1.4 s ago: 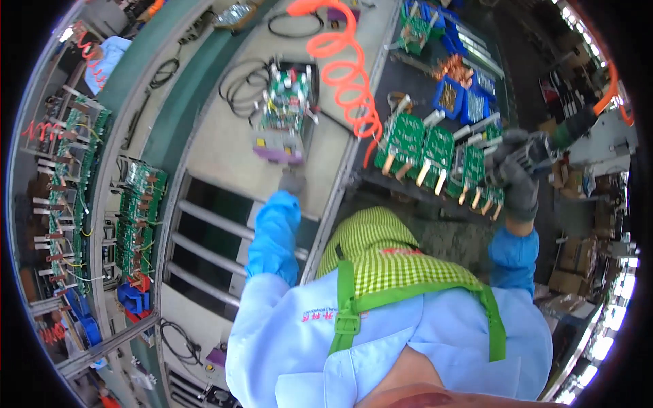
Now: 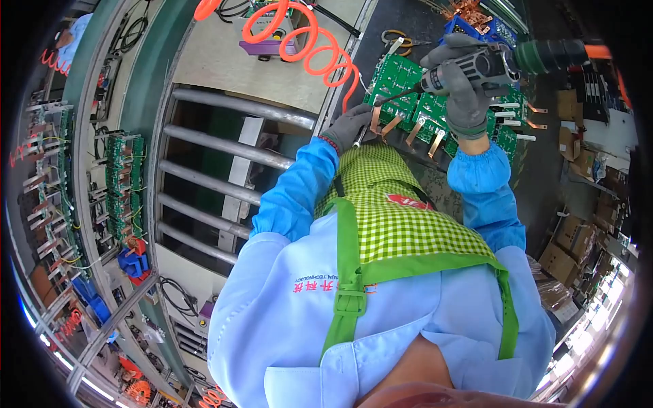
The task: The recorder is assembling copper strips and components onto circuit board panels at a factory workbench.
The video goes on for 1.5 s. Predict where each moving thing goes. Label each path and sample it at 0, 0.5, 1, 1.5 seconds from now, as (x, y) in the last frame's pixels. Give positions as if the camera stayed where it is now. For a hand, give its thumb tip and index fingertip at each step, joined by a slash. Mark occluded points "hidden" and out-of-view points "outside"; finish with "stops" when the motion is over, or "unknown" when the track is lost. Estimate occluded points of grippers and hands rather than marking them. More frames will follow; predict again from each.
grey and black power screwdriver: (495, 67) (484, 66) (479, 61) (482, 61)
right hand: (452, 67)/(451, 38) (436, 68)/(438, 36) (426, 65)/(434, 38) (437, 65)/(435, 39)

